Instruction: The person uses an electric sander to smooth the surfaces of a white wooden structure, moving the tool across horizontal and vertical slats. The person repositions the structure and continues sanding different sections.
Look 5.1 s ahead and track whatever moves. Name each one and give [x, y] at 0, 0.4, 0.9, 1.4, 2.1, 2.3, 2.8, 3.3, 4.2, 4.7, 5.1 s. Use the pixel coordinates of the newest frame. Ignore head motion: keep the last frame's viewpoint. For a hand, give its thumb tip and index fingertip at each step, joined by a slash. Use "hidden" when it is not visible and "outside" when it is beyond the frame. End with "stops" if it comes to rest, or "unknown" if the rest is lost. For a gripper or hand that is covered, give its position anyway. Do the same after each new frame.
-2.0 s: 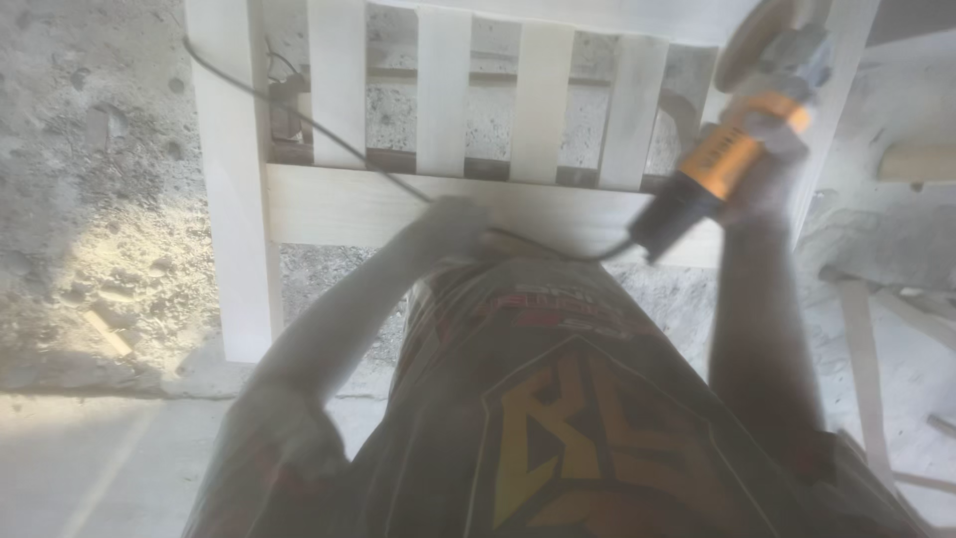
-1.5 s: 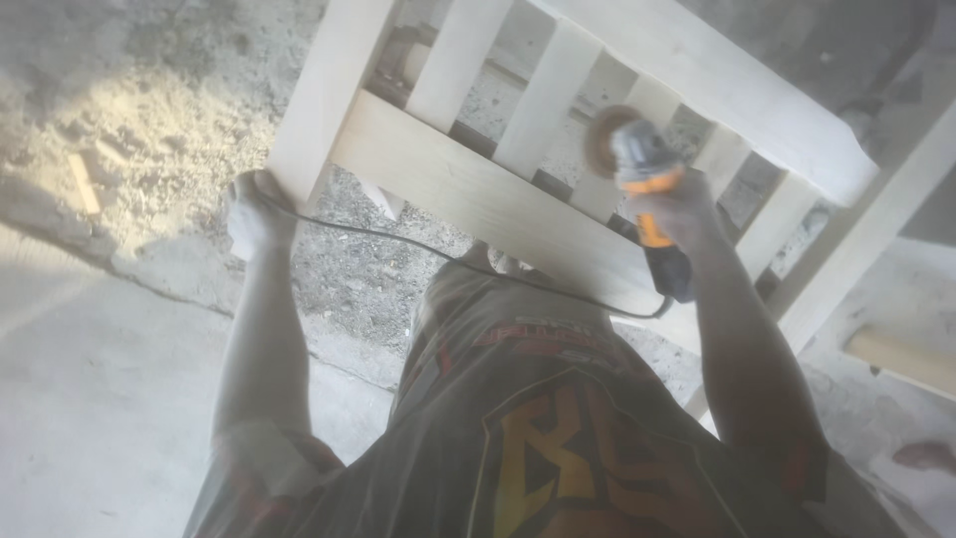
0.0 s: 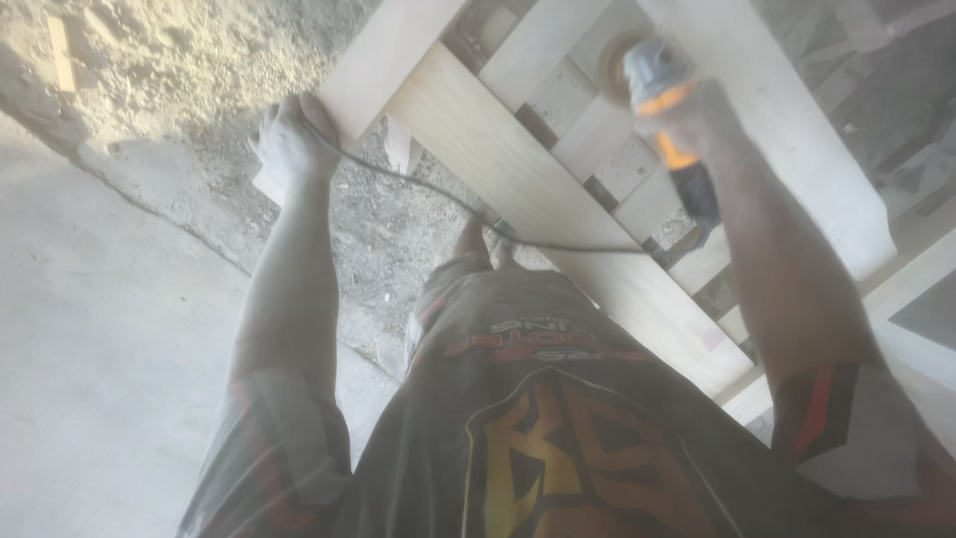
orange and black corded sander: [668, 120] [696, 147] [640, 190] [644, 188] [641, 195] [671, 150] [603, 115] [576, 119] [591, 125] [706, 316] [594, 255]
left hand: [305, 101]/[312, 123] [304, 102]/[314, 125] [310, 103]/[320, 133] [312, 108]/[323, 142] [326, 107]/[330, 140] [329, 108]/[333, 143] [333, 107]/[337, 144] [329, 102]/[336, 136] [296, 86]/[308, 121] [317, 79]/[308, 106] [370, 103]/[351, 112]
right hand: [640, 125]/[670, 98] [668, 157]/[683, 132] [617, 200]/[640, 173] [627, 182]/[645, 161] [619, 200]/[642, 171] [642, 158]/[652, 140] [578, 131]/[602, 93] [561, 136]/[590, 103] [575, 147]/[600, 107] [692, 310]/[699, 297] [573, 259]/[594, 258]

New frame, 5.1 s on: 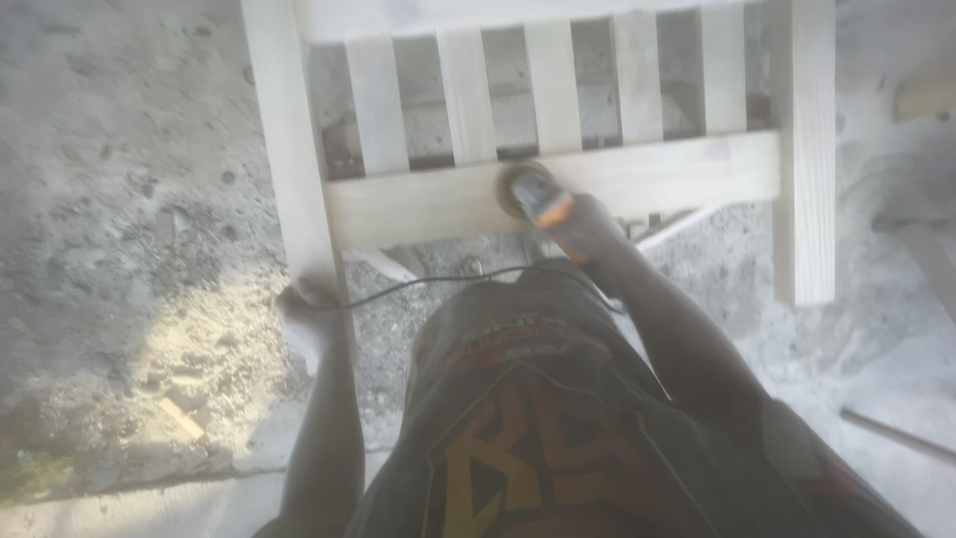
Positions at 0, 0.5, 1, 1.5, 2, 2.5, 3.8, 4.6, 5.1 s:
orange and black corded sander: [557, 221] [606, 195] [570, 191] [562, 192] [562, 193] [390, 203] [362, 190] [377, 175] [275, 212]
left hand: [298, 280]/[300, 292] [293, 356]/[293, 349] [393, 384]/[389, 386] [399, 338]/[393, 334] [408, 302]/[411, 300] [440, 264]/[375, 228] [391, 255]/[338, 206] [394, 249]/[360, 194] [303, 283]/[254, 224]
right hand: [542, 239]/[562, 222] [586, 197]/[610, 188] [548, 193]/[563, 184] [541, 206]/[570, 186] [542, 189]/[552, 186] [378, 221]/[389, 218] [345, 201]/[350, 198] [364, 180]/[363, 178] [251, 219]/[256, 221]

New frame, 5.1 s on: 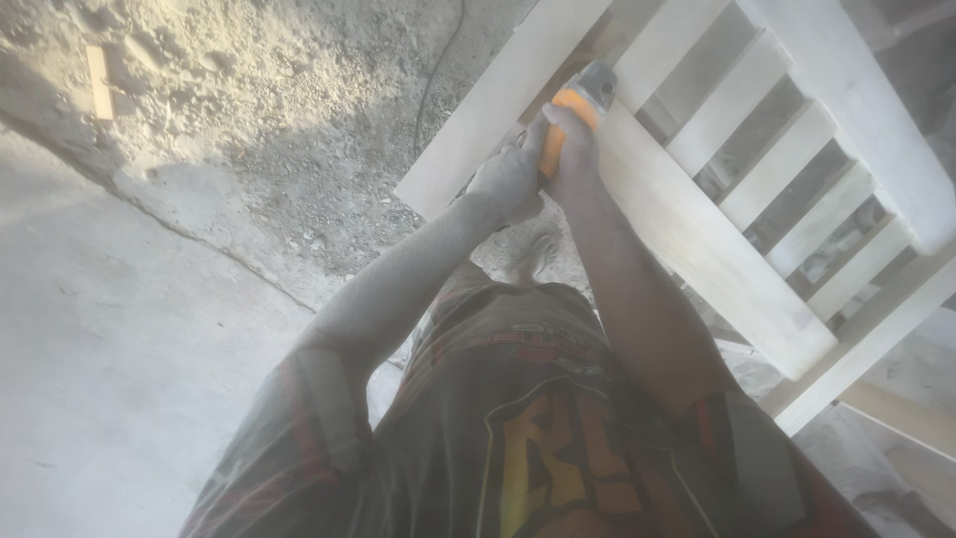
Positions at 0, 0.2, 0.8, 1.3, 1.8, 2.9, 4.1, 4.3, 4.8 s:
orange and black corded sander: [569, 120] [551, 120] [641, 207] [778, 333] [738, 272] [632, 253] [697, 280] [664, 234] [623, 216]
left hand: [520, 193]/[536, 108] [510, 203]/[517, 116] [584, 278]/[605, 199] [715, 372]/[740, 321] [676, 327]/[705, 258] [588, 332]/[598, 249] [642, 342]/[672, 270] [610, 305]/[630, 228] [584, 289]/[594, 209]
right hand: [552, 108]/[541, 107] [535, 120]/[531, 116] [621, 200]/[612, 194] [771, 318]/[763, 305] [722, 264]/[708, 252] [612, 245]/[607, 233] [679, 272]/[668, 263] [646, 229]/[633, 224] [604, 211]/[603, 196]

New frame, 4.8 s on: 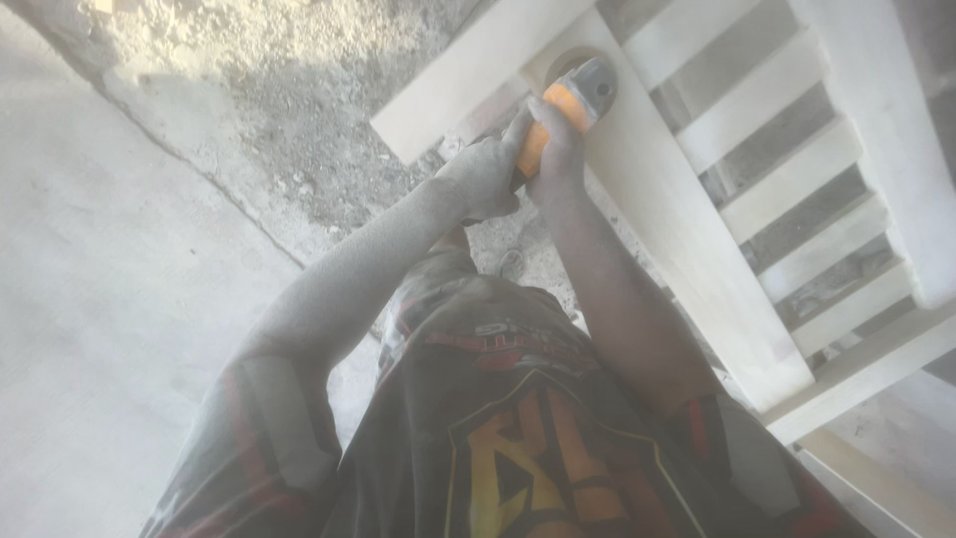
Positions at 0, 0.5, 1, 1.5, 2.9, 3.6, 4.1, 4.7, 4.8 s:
orange and black corded sander: [560, 114] [689, 243] [696, 280] [549, 151] [684, 322] [505, 136] [480, 120] [568, 82] [558, 95]
left hand: [501, 191]/[526, 94] [612, 295]/[652, 233] [611, 323]/[652, 266] [475, 221]/[510, 143] [602, 337]/[658, 294] [432, 205]/[468, 124] [414, 191]/[442, 108] [499, 155]/[535, 64] [484, 165]/[526, 75]
right hand: [541, 104]/[548, 93] [674, 231]/[667, 219] [672, 271]/[687, 265] [527, 144]/[523, 140] [676, 307]/[669, 296] [485, 125]/[483, 120] [459, 104]/[451, 102] [549, 71]/[540, 67] [541, 84]/[536, 76]

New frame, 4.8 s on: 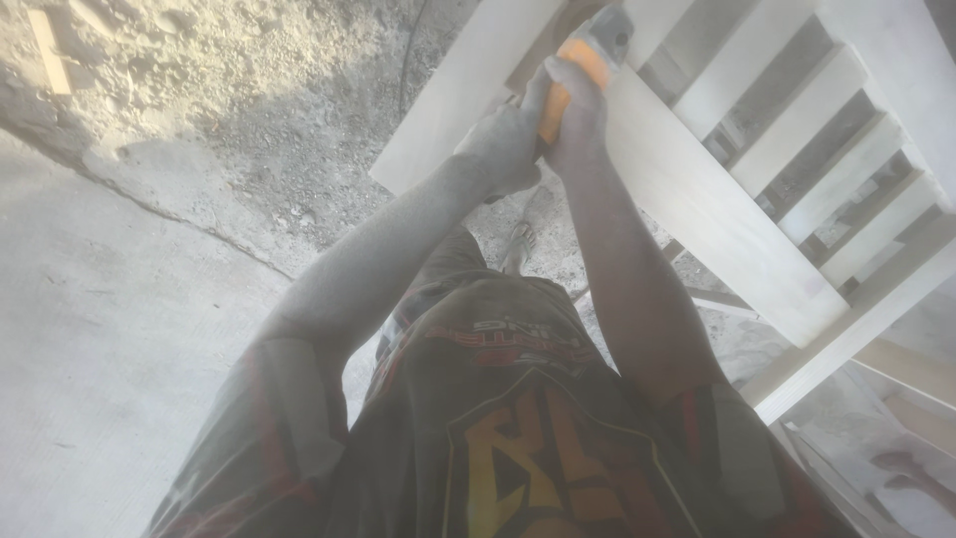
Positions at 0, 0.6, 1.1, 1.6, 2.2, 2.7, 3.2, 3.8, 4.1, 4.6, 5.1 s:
orange and black corded sander: [578, 72] [661, 208] [735, 323] [615, 254] [471, 195] [643, 293] [708, 360] [517, 259] [420, 220] [488, 259] [712, 361]
left hand: [514, 159]/[541, 58] [593, 282]/[601, 248] [677, 366]/[718, 306] [547, 313]/[575, 237] [435, 287]/[424, 187] [576, 356]/[599, 282] [638, 405]/[677, 346] [469, 340]/[477, 253] [386, 308]/[378, 220] [454, 346]/[447, 257] [648, 408]/[680, 355]
right hand: [559, 64]/[550, 57] [642, 207]/[634, 200] [724, 312]/[721, 290] [609, 256]/[585, 238] [453, 203]/[446, 177] [630, 296]/[612, 283] [702, 366]/[683, 335] [503, 264]/[491, 249] [401, 230]/[392, 212] [474, 266]/[463, 253] [701, 361]/[682, 344]

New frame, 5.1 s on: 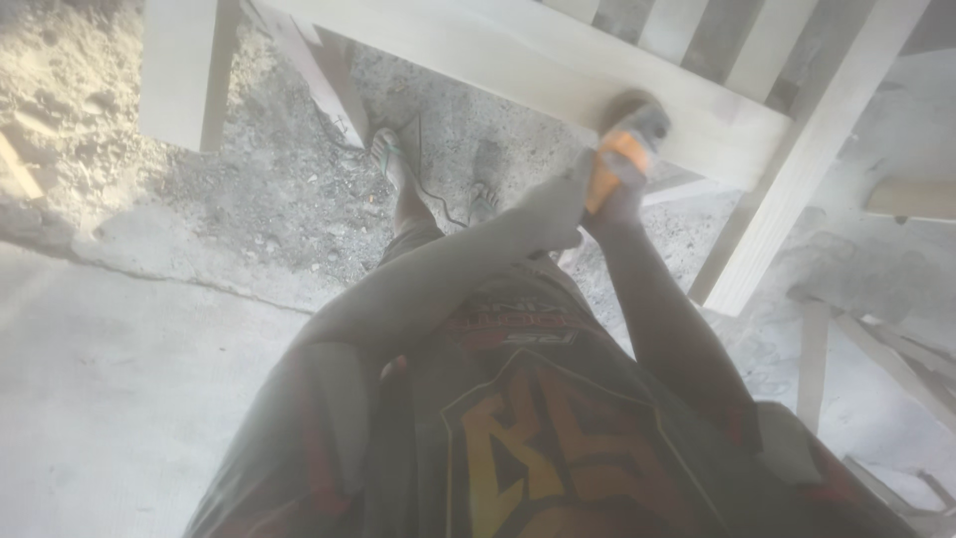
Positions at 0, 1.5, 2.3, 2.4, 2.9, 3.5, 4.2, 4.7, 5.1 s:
orange and black corded sander: [621, 155] [412, 102] [566, 102] [529, 83] [393, 2] [561, 85] [427, 7] [458, 35] [470, 72]
left hand: [574, 229]/[590, 162] [400, 203]/[371, 112] [517, 190]/[521, 102] [488, 176]/[483, 87] [388, 117]/[350, 22] [514, 177]/[513, 119] [421, 119]/[380, 33] [440, 144]/[417, 59] [448, 168]/[429, 85]
right hand: [610, 159]/[592, 155] [396, 109]/[390, 106] [558, 109]/[534, 111] [521, 92]/[500, 89] [379, 4]/[363, 15] [551, 75]/[541, 79] [419, 16]/[403, 22] [460, 47]/[437, 50] [467, 81]/[449, 68]

